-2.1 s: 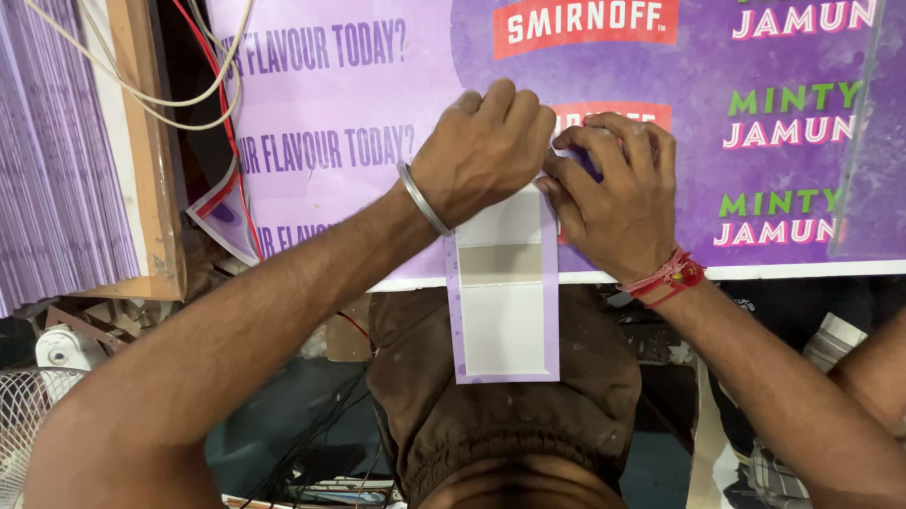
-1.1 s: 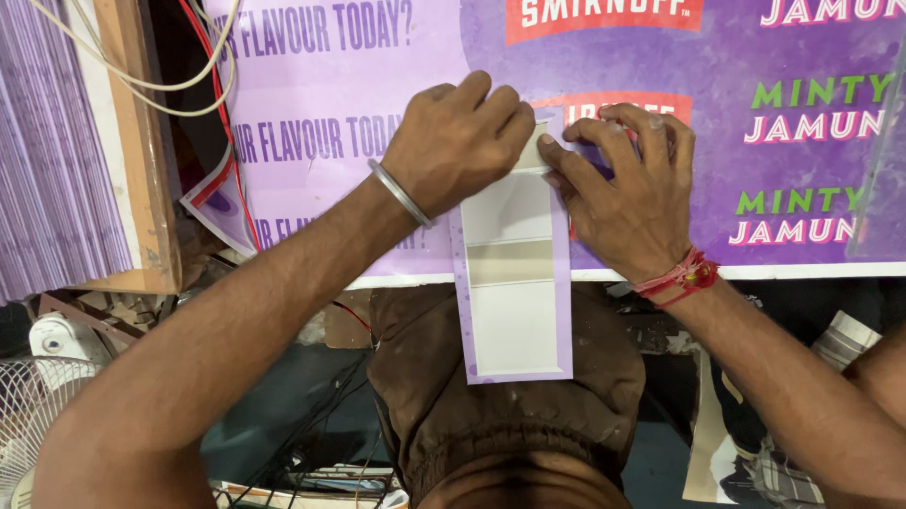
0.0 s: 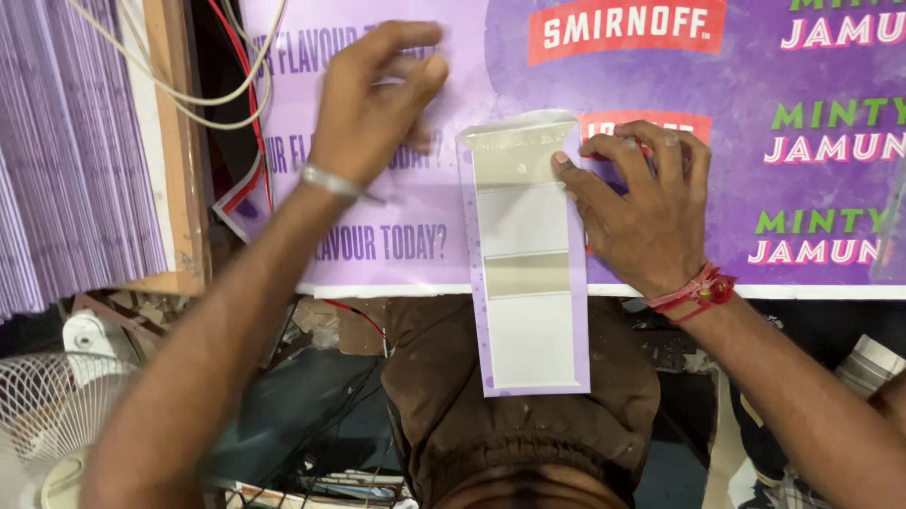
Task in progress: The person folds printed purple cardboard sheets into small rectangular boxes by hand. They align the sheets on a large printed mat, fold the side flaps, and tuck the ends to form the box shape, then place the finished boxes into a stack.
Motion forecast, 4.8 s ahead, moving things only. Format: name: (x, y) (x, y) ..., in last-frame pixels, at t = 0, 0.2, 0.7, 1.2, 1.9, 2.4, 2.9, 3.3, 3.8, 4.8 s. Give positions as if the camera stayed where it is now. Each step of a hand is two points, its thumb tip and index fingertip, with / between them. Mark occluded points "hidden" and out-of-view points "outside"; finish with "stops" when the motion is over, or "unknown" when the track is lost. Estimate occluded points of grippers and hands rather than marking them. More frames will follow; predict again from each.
purple-edged card with white and grey panels: (525, 263) (523, 264) (519, 263) (515, 269) (515, 263) (515, 260) (526, 269) (533, 283) (529, 290) (540, 291)
left hand: (453, 86)/(449, 54) (457, 179)/(431, 144) (455, 192)/(441, 162) (457, 193)/(446, 153) (454, 188)/(448, 149) (465, 176)/(473, 127) (443, 190)/(468, 158) (565, 242)/(513, 122) (608, 270)/(529, 146) (514, 240)/(434, 158)
right hand: (564, 188)/(559, 162) (563, 194)/(581, 153) (557, 205)/(582, 144) (558, 211)/(584, 148) (558, 212)/(586, 153) (564, 207)/(568, 114) (555, 189)/(554, 158) (559, 195)/(556, 129) (565, 189)/(558, 150) (570, 192)/(604, 147)

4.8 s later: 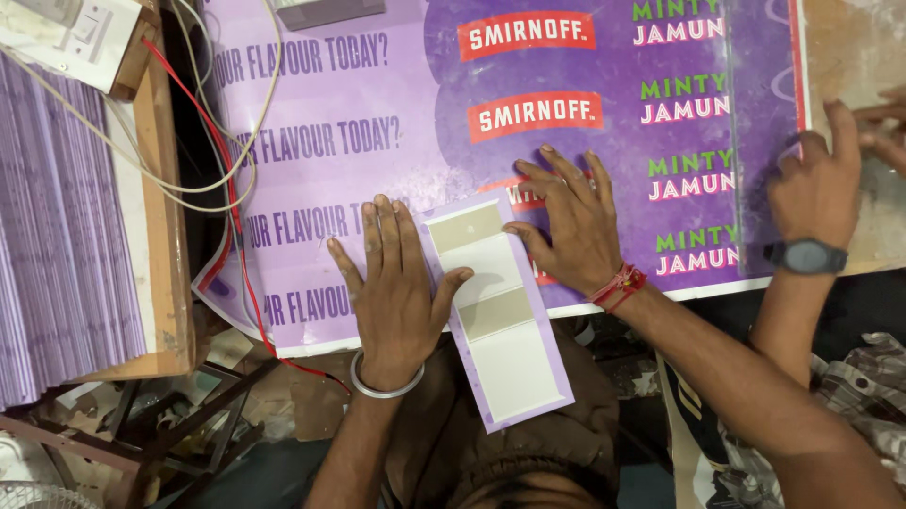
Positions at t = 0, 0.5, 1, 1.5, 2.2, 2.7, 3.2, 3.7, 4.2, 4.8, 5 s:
purple-edged card with white and grey panels: (495, 311) (510, 269) (518, 317) (477, 237) (475, 207) (473, 198) (488, 132) outside outside outside hidden
left hand: (468, 270)/(393, 210) (434, 199)/(426, 206) (469, 271)/(418, 206) (393, 188)/(362, 180) (473, 265)/(446, 254) (517, 340)/(484, 315) (397, 178)/(378, 191) (432, 154)/(408, 161) stops
right hand: (507, 226)/(527, 189) (549, 176)/(538, 165) (514, 259)/(510, 178) (521, 236)/(512, 205) (504, 198)/(494, 179) (506, 187)/(501, 163) (548, 104)/(533, 92) outside outside outside unknown

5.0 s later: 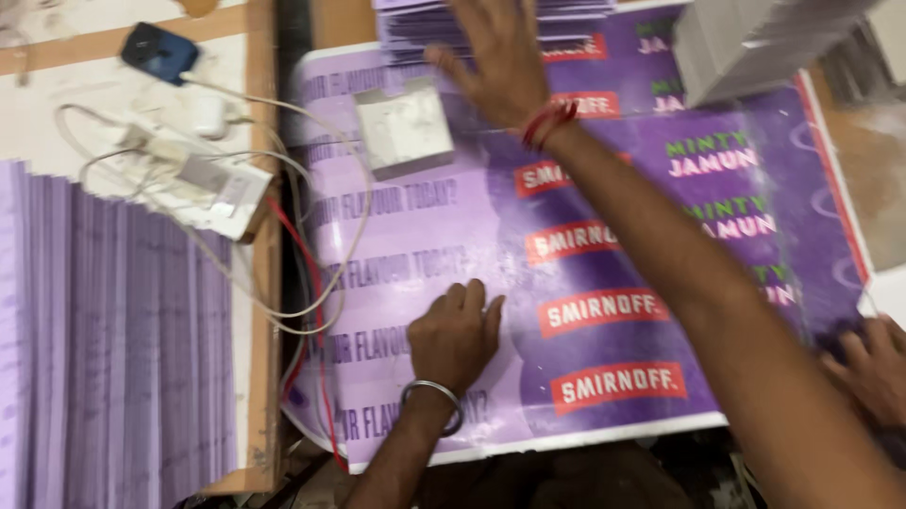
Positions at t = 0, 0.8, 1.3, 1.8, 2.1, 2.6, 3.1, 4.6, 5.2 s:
left hand: (500, 300)/(478, 305) (505, 309)/(485, 320) (498, 308)/(478, 317) (484, 313)/(463, 322) (483, 314)/(462, 324) (483, 314)/(462, 324) (493, 312)/(472, 317) (501, 326)/(523, 314) (505, 326)/(535, 335)

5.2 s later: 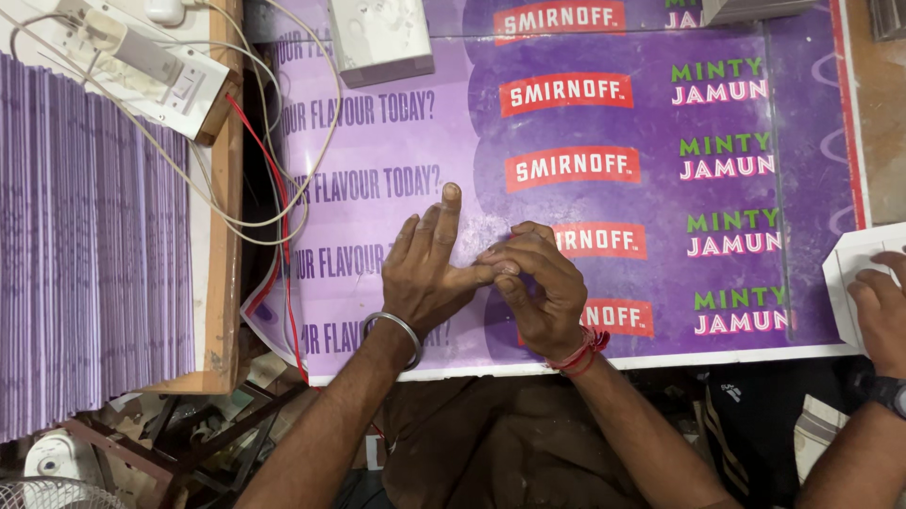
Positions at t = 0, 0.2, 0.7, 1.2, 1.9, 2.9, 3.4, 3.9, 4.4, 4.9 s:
left hand: (496, 246)/(522, 252) (505, 256)/(521, 245) (504, 257)/(520, 246) (494, 247)/(517, 237) (490, 243)/(525, 229) (492, 245)/(510, 235) (488, 241)/(522, 227) (495, 243)/(514, 226) (492, 244)/(518, 216) (495, 244)/(505, 215)
right hand: (496, 279)/(488, 261) (495, 281)/(490, 261) (498, 280)/(490, 265) (518, 262)/(501, 251) (518, 255)/(502, 242) (513, 251)/(504, 243) (511, 254)/(499, 239) (513, 249)/(506, 237) (507, 247)/(501, 229) (503, 236)/(502, 223)

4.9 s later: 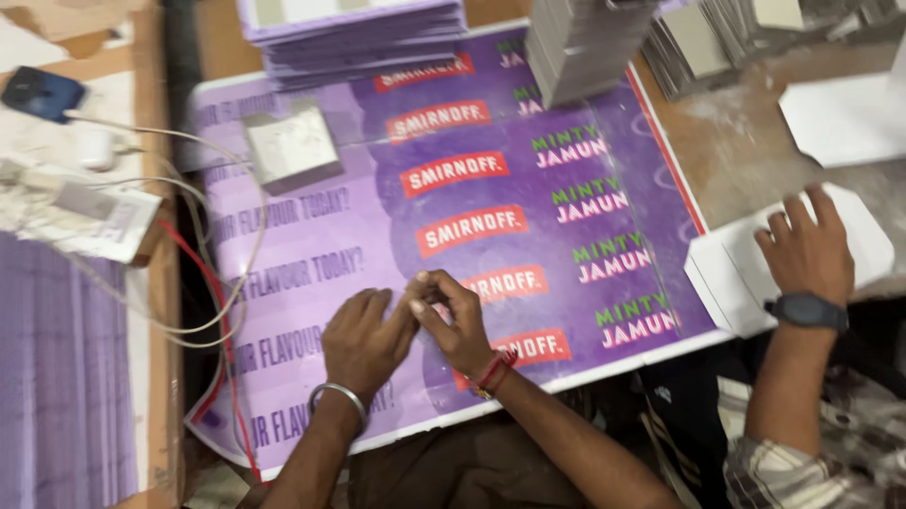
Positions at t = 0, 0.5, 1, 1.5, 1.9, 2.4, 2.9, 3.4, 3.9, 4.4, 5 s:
left hand: (412, 311)/(414, 284) (409, 319)/(413, 287) (406, 313)/(412, 276) (400, 312)/(409, 267) (404, 311)/(409, 269) (406, 313)/(411, 268) (420, 224)/(411, 184) (431, 226)/(417, 181) (423, 227)/(416, 184) (419, 234)/(416, 185) (416, 233)/(403, 196)
right hand: (416, 302)/(415, 292) (412, 308)/(414, 298) (404, 309)/(411, 288) (397, 303)/(403, 277) (401, 302)/(407, 274) (400, 303)/(404, 277) (407, 211)/(403, 200) (407, 207)/(410, 203) (404, 210)/(410, 206) (406, 213)/(413, 208) (395, 225)/(397, 217)

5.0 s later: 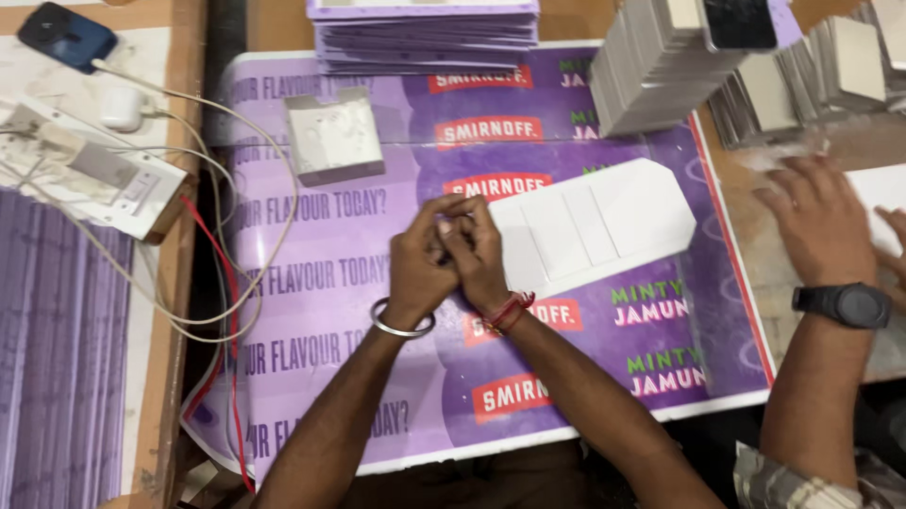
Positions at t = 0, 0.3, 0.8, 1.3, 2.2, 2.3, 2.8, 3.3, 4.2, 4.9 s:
white creased sheet with purple back: (583, 230) (606, 242) (564, 373) (507, 434) (476, 358) (478, 366) (484, 366) (478, 349) (443, 398) (462, 395)
left hand: (464, 241)/(459, 200) (453, 241)/(440, 212) (471, 316)/(449, 286) (452, 388)/(459, 323) (403, 324)/(406, 316) (404, 336)/(408, 316) (518, 374)/(456, 298) (482, 404)/(423, 355) (386, 477)/(313, 451) (399, 411)/(398, 371)
right hand: (443, 229)/(446, 221) (525, 285)/(547, 235) (533, 470)/(522, 429) (477, 494)/(489, 409) (518, 346)/(508, 302) (520, 346)/(509, 308) (523, 349)/(507, 326) (508, 344)/(514, 304) (484, 468)/(460, 433) (486, 391)/(453, 318)

